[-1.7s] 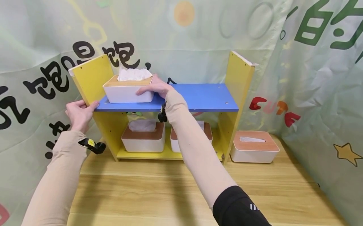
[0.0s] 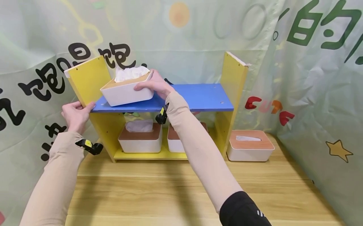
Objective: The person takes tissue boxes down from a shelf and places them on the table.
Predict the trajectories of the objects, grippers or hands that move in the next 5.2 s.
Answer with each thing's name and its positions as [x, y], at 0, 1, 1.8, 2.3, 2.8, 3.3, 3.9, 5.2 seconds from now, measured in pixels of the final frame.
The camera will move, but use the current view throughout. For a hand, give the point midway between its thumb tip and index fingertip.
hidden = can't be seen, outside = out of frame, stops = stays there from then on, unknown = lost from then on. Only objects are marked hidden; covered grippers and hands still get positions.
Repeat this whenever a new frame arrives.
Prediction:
white tissue box with light bamboo lid: [128, 89] [134, 89] [143, 87] [149, 88] [155, 88] [164, 90] [175, 99] [197, 130]
right hand: [138, 81] [150, 79] [159, 79] [165, 79] [172, 80] [183, 82] [196, 91] [216, 123]

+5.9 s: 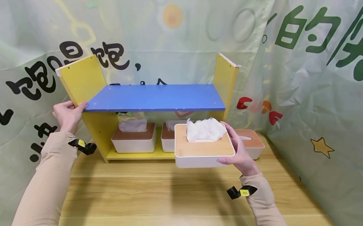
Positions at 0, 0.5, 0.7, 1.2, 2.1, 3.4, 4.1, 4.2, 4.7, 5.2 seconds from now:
white tissue box with light bamboo lid: [204, 144] [210, 152] [213, 155] [218, 159] [230, 165] [246, 174] [249, 176] stops
right hand: [221, 139] [227, 148] [229, 151] [234, 155] [246, 162] [263, 171] [265, 173] [266, 173] [266, 175] [266, 176]

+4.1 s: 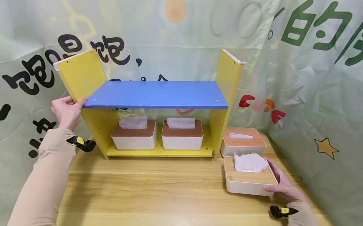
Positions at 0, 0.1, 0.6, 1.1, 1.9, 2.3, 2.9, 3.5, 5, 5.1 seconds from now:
right hand: [267, 172] [268, 173] [268, 174] [268, 176] [263, 166] [265, 165] [265, 162] [265, 163] [268, 161] [269, 162]

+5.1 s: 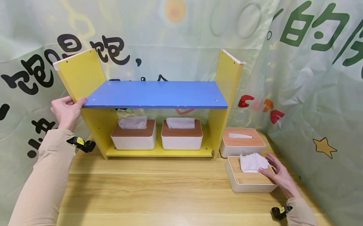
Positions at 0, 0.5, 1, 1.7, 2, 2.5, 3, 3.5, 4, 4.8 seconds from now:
right hand: [268, 161] [266, 157] [261, 151] [236, 148] [225, 148] [212, 148] [207, 145] [203, 140] [201, 136] [199, 131]

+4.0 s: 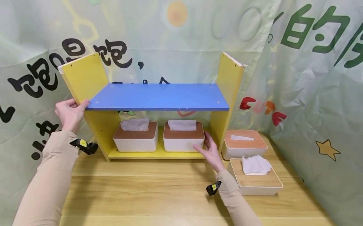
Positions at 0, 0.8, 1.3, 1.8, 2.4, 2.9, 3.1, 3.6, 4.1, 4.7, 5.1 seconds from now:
right hand: [203, 138] [200, 133] stops

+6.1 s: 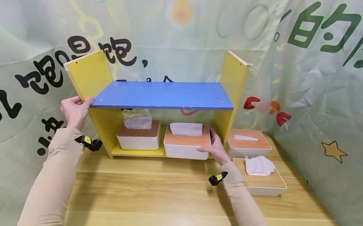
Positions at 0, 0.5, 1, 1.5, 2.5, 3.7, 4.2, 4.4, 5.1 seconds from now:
white tissue box with reddish wooden lid: [187, 142] [188, 145] [191, 149] [193, 155] [197, 164] [198, 172] [198, 172] stops
right hand: [206, 136] [207, 140] [209, 144] [212, 150] [216, 159] [216, 167] [217, 168] stops

